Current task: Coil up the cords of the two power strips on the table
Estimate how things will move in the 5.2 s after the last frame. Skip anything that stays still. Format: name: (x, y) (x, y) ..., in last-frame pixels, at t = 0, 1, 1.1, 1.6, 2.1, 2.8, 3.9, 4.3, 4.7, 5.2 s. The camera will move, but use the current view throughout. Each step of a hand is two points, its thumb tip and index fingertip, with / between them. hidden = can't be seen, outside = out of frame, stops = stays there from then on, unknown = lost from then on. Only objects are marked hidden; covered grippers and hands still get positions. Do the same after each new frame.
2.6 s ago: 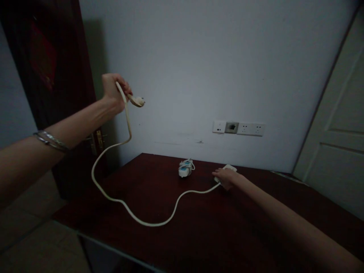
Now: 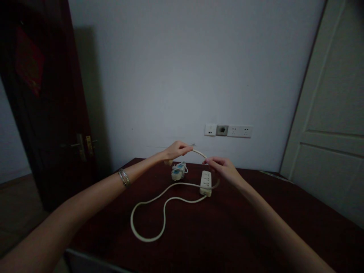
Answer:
left hand: (194, 148)/(183, 155) (185, 127)/(180, 129) (175, 118)/(169, 122) (175, 142)/(173, 144) (196, 163)/(196, 164) (193, 159)/(194, 149) (188, 154)/(187, 148) (189, 157)/(188, 154) (190, 160)/(189, 164) (191, 162)/(193, 155)
right hand: (205, 160)/(204, 166) (208, 158)/(204, 162) (205, 163)/(204, 168) (220, 139)/(215, 138) (198, 157)/(201, 166) (201, 153)/(200, 160) (200, 153)/(201, 146) (198, 161)/(190, 156) (198, 161)/(193, 158) (198, 154)/(197, 153)

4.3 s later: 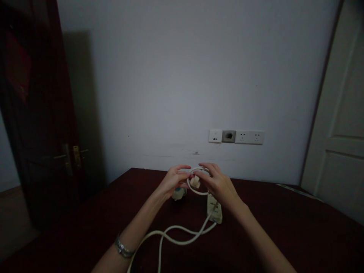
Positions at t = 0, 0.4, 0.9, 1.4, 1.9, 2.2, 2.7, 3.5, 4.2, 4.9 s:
white power strip with long cord: (214, 209) (214, 205) (214, 204) (216, 212) (219, 214) (220, 217) (219, 221) (224, 229) (217, 208) (218, 211)
left hand: (193, 174)/(191, 169) (194, 178)/(193, 182) (196, 182)/(198, 170) (190, 172)/(202, 172) (200, 167)/(210, 171) (203, 166)/(211, 165) (213, 165)/(220, 173) (230, 193)/(240, 206) (261, 235)/(264, 254) outside
right hand: (204, 179)/(194, 172) (204, 179)/(198, 175) (205, 171)/(203, 169) (204, 167)/(204, 166) (208, 161)/(209, 162) (209, 152)/(211, 155) (217, 140)/(219, 142) (227, 131)/(226, 135) (245, 143)/(242, 145) (253, 149)/(249, 151)

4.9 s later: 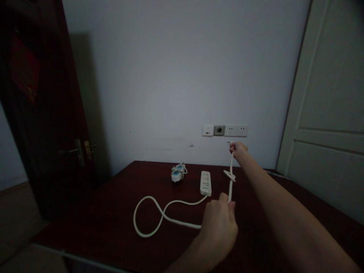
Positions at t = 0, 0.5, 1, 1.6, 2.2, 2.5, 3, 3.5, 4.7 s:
left hand: (231, 202)/(234, 210) (186, 209)/(184, 215) (153, 188)/(146, 198) (174, 177)/(178, 173) (206, 229)/(231, 220) (187, 197)/(208, 190) (190, 176)/(199, 188) (194, 161)/(192, 169) (197, 171)/(193, 179)

